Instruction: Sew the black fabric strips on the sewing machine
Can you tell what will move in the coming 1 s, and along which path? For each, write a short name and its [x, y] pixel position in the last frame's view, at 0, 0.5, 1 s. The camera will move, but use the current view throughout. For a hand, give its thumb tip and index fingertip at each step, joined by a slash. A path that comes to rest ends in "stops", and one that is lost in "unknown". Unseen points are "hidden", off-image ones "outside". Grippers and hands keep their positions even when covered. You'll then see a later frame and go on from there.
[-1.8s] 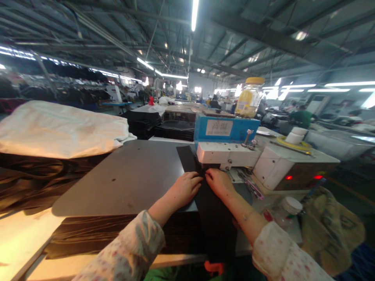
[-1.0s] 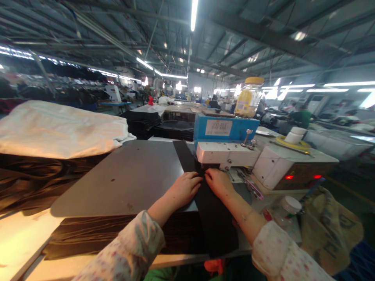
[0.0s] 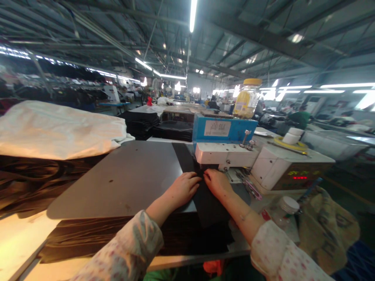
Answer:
black fabric strip: [202, 184] [192, 165] [186, 157]
left hand: [199, 185]/[203, 180] [198, 184]/[201, 178] [191, 175]/[196, 173]

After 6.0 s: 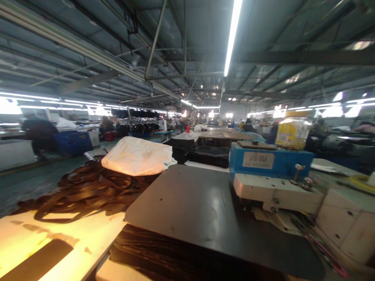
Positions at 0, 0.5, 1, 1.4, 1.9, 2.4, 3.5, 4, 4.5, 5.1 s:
black fabric strip: hidden hidden outside [254, 278] [264, 280] [266, 274] [267, 276] [264, 272] [263, 270] [257, 259]

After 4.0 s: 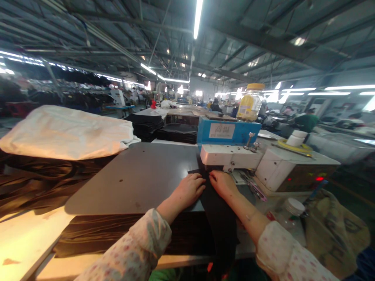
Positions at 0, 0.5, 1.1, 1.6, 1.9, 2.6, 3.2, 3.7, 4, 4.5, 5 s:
black fabric strip: [220, 217] [219, 216] [215, 210] [214, 207] [213, 203] [210, 200] [209, 196] [207, 191] [206, 188] [197, 167] [191, 158]
left hand: [205, 187]/[207, 182] [205, 187]/[207, 182] [205, 187]/[207, 182] [205, 187]/[207, 182] [205, 187]/[207, 182] [204, 186]/[207, 183] [205, 187]/[207, 182] [204, 187]/[207, 183] [205, 187]/[208, 183] [204, 186]/[206, 181] [195, 179]/[203, 177]

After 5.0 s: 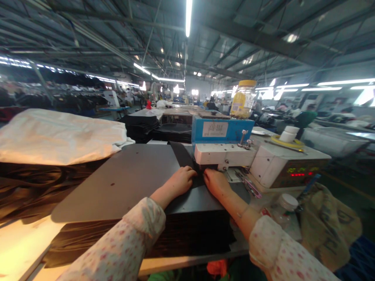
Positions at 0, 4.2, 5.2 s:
black fabric strip: hidden [108, 223] [215, 220]
left hand: [190, 179]/[198, 177] [103, 271]/[121, 229] [200, 194]/[202, 186]
right hand: [205, 175]/[205, 177] [144, 279]/[138, 241] [207, 180]/[211, 187]

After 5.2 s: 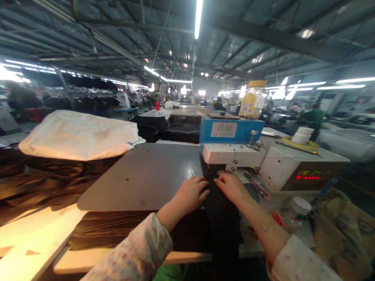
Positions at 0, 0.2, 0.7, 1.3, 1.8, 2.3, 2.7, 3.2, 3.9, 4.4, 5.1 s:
black fabric strip: [223, 219] [223, 218] [226, 217] [226, 217] [221, 213] [221, 211] [219, 208] [217, 203] [215, 197] [213, 193] [210, 186]
left hand: [209, 192]/[210, 185] [209, 190]/[210, 183] [210, 188]/[211, 182] [208, 183]/[209, 179] stops
right hand: [215, 179]/[218, 186] [214, 176]/[216, 180] [212, 173]/[214, 177] stops

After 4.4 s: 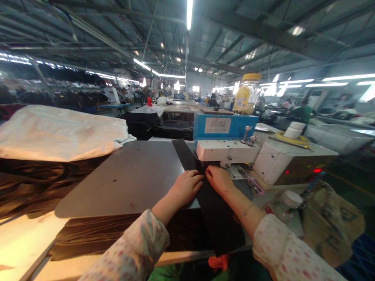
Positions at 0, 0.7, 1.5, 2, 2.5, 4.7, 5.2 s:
black fabric strip: [207, 191] [204, 184] [190, 162] [186, 153] [181, 154] hidden hidden
left hand: [202, 182]/[204, 177] [202, 182]/[204, 177] [199, 181]/[203, 176] [194, 172]/[197, 169] [184, 166]/[185, 164] outside outside
right hand: [207, 172]/[207, 174] [207, 172]/[207, 174] [207, 171]/[207, 173] [207, 171]/[207, 173] [209, 181]/[206, 182] unknown

